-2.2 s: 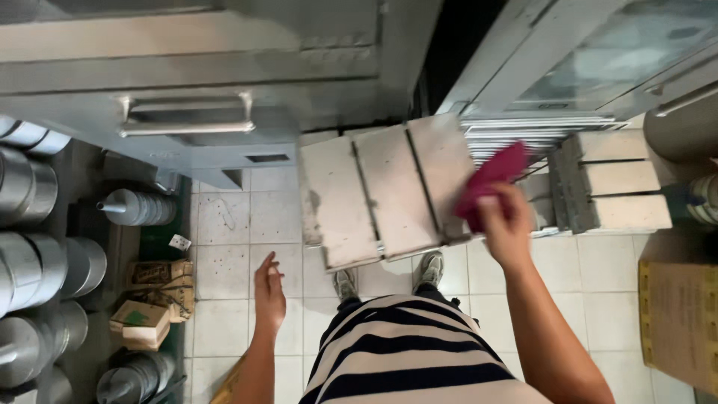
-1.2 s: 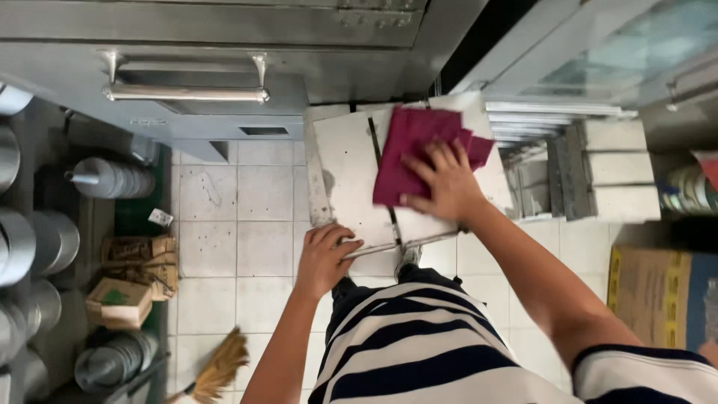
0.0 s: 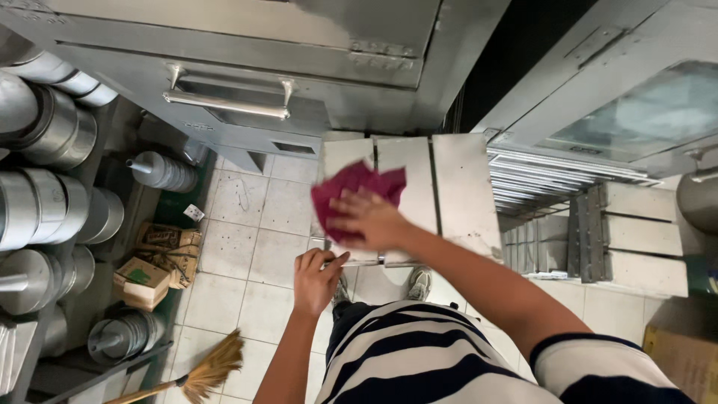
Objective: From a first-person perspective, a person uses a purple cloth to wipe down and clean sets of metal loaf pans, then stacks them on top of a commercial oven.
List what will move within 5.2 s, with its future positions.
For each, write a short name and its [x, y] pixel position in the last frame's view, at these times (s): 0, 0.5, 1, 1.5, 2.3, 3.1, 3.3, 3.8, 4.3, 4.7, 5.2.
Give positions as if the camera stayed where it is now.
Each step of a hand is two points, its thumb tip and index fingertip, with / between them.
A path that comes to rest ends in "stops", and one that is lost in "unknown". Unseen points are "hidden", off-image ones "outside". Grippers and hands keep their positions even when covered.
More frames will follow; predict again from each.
purple cloth: [355, 196] [357, 175] [470, 175] [463, 215] [476, 187] [463, 166] [453, 162] [436, 202] [398, 188] [456, 183] [389, 203]
left hand: [339, 272]/[348, 263] [346, 269]/[351, 265] [344, 269]/[352, 263] [343, 268]/[351, 261] [351, 208]/[328, 185] [335, 205]/[323, 187] [341, 204]/[321, 185] [344, 206]/[322, 185] [343, 205]/[322, 183] [345, 208]/[324, 186] [325, 198]/[320, 182]
right hand: [341, 252]/[330, 231] [339, 213]/[330, 196] [429, 194]/[456, 170] [428, 236]/[436, 216] [434, 207]/[457, 178] [416, 186]/[446, 152] [406, 183]/[439, 147] [421, 218]/[448, 192] [352, 222]/[358, 176] [416, 196]/[438, 160] [359, 235]/[348, 214]

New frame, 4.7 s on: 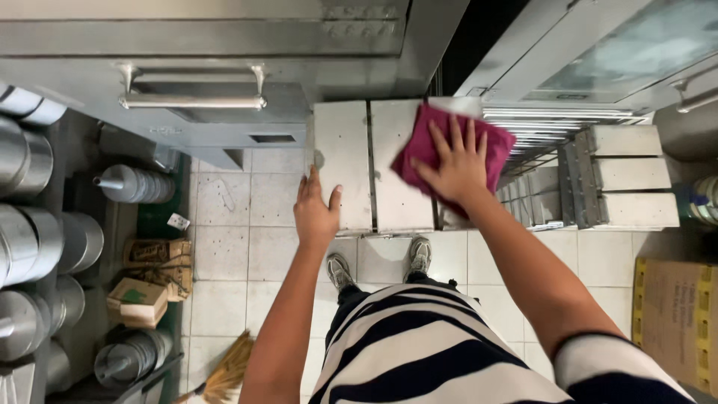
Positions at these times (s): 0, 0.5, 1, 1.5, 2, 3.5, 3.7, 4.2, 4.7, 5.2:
purple cloth: [453, 151] [387, 183] [448, 123] [372, 176] [439, 203] [517, 162] [471, 173] [431, 178] [421, 200] [444, 153]
left hand: [341, 195]/[315, 175] [319, 188]/[310, 172] [328, 191]/[313, 174] [309, 188]/[310, 177] [313, 190]/[314, 171] [346, 197]/[309, 167] [421, 201]/[401, 155] [467, 251]/[483, 233] [398, 164]/[389, 156] [406, 184]/[412, 169]
right hand: [414, 172]/[431, 130] [362, 221]/[346, 201] [401, 146]/[419, 99] [345, 222]/[330, 201] [415, 249]/[416, 230] [612, 156]/[559, 129] [552, 158]/[486, 137] [496, 170]/[443, 154] [507, 176]/[424, 171] [479, 186]/[476, 169]

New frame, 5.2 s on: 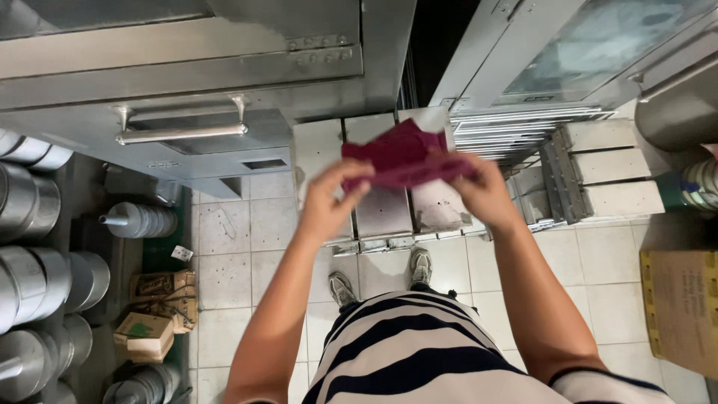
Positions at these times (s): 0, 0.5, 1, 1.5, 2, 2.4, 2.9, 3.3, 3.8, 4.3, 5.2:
purple cloth: [404, 159] [406, 187] [379, 182] [331, 187] [399, 138] [351, 140] [329, 210] [310, 182] [312, 139] [434, 153] [473, 215]
left hand: [372, 190]/[374, 175] [373, 188]/[367, 170] [350, 258]/[345, 238] [346, 254]/[345, 241] [346, 253]/[346, 240] [344, 255]/[345, 240] [343, 252]/[349, 248] [340, 251]/[345, 243] [339, 253]/[347, 244] [340, 253]/[353, 242] [436, 239]/[434, 236]
right hand: [442, 187]/[436, 172] [434, 200]/[449, 173] [384, 209]/[381, 185] [320, 218]/[308, 199] [381, 154]/[381, 140] [334, 166]/[328, 154] [331, 240]/[314, 236] [308, 208]/[291, 209] [296, 169]/[290, 145] [426, 170]/[431, 148] [462, 209]/[459, 198]

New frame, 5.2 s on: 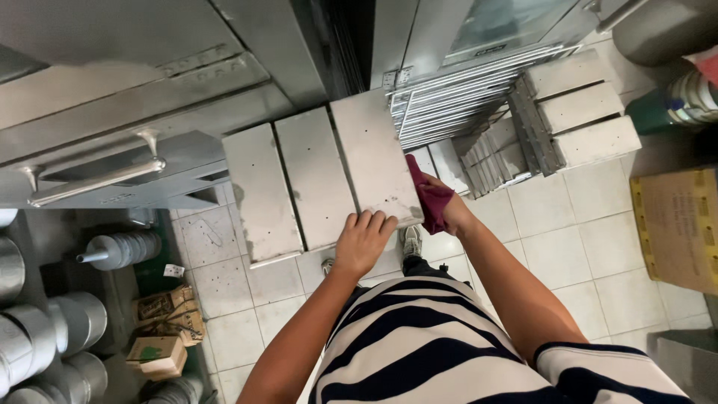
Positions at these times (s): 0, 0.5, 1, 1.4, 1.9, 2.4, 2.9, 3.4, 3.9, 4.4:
purple cloth: [430, 196] [422, 186] [455, 215] [451, 138] [354, 122] [271, 156] [216, 185] [343, 129] [249, 184] [392, 149]
set of three joined metal loaf pans: [317, 177] [315, 174] [325, 210] [295, 178] [293, 181] [291, 176] [292, 177] [293, 179] [298, 177] [298, 175]
left hand: [392, 232]/[389, 229] [388, 224]/[390, 223] [393, 225]/[410, 174] [359, 156]/[358, 104] [256, 253]/[182, 170] [239, 253]/[144, 182] [237, 251]/[116, 189] [241, 250]/[123, 187] [238, 249]/[128, 187] [245, 253]/[156, 185]
right hand: [415, 193]/[413, 179] [414, 179]/[411, 166] [437, 199]/[430, 189] [455, 145]/[470, 114] [362, 156]/[352, 128] [285, 196]/[267, 174] [230, 221]/[208, 214] [353, 146]/[343, 126] [261, 224]/[240, 216] [386, 178]/[381, 169]

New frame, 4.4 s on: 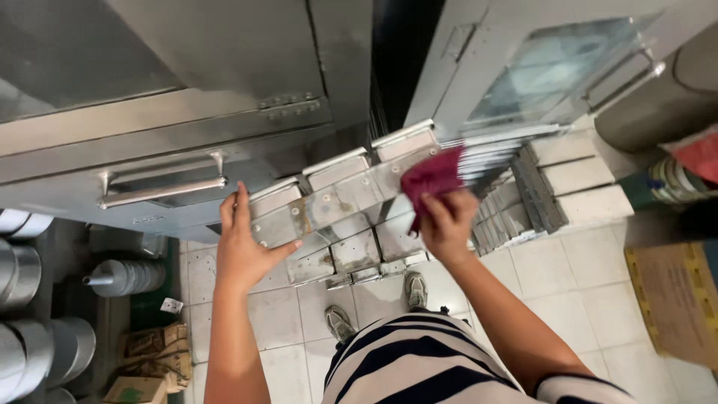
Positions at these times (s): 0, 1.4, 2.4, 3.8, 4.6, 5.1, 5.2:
purple cloth: [432, 182] [418, 200] [354, 220] [410, 206] [305, 196] [394, 140] [341, 166]
set of three joined metal loaf pans: [346, 200] [344, 193] [344, 195] [342, 188] [344, 181] [343, 189] [348, 182]
left hand: [301, 258]/[239, 190] [302, 252]/[258, 196] [285, 229]/[255, 194] [274, 218]/[255, 191] stops
right hand: [424, 207]/[422, 197] [427, 204]/[433, 188] [361, 241]/[345, 235] [444, 209]/[443, 190] [308, 238]/[287, 225] [381, 167]/[374, 145] [330, 196]/[310, 188]

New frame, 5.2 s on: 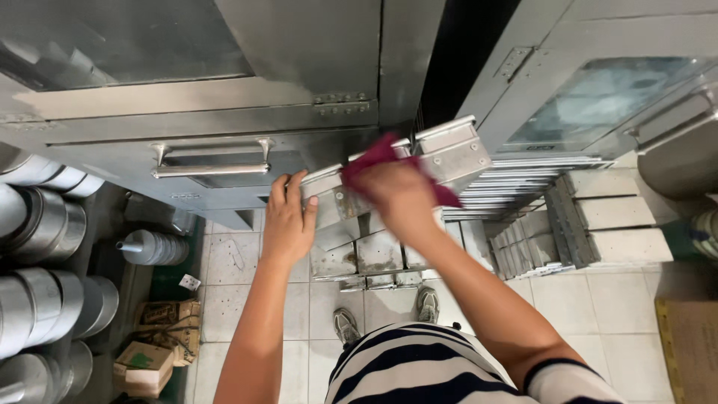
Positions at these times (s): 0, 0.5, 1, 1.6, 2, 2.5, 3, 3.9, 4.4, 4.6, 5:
purple cloth: [387, 168] [478, 134] [452, 116] [503, 194] [488, 187] [477, 209] [439, 216] [447, 186] [450, 224] [467, 221] [484, 248]
set of three joined metal loaf pans: [389, 185] [384, 191] [386, 194] [391, 226] [371, 210] [359, 204] [356, 205] [363, 213] [352, 222] [365, 219] [374, 233]
left hand: [315, 207]/[305, 180] [312, 206]/[302, 182] [314, 210]/[304, 183] [343, 263]/[308, 195] [423, 250]/[430, 162] [395, 238]/[390, 158] [380, 241]/[366, 162] [387, 246]/[381, 164] [405, 260]/[421, 186] [405, 257]/[423, 183] [354, 286]/[391, 216]
right hand: [372, 196]/[354, 185] [490, 151]/[475, 132] [464, 134]/[452, 119] [518, 185]/[520, 166] [500, 177]/[506, 156] [481, 198]/[486, 180] [449, 200]/[446, 196] [439, 212]/[437, 187] [454, 196]/[447, 195] [479, 199]/[468, 193] [488, 220]/[474, 225]

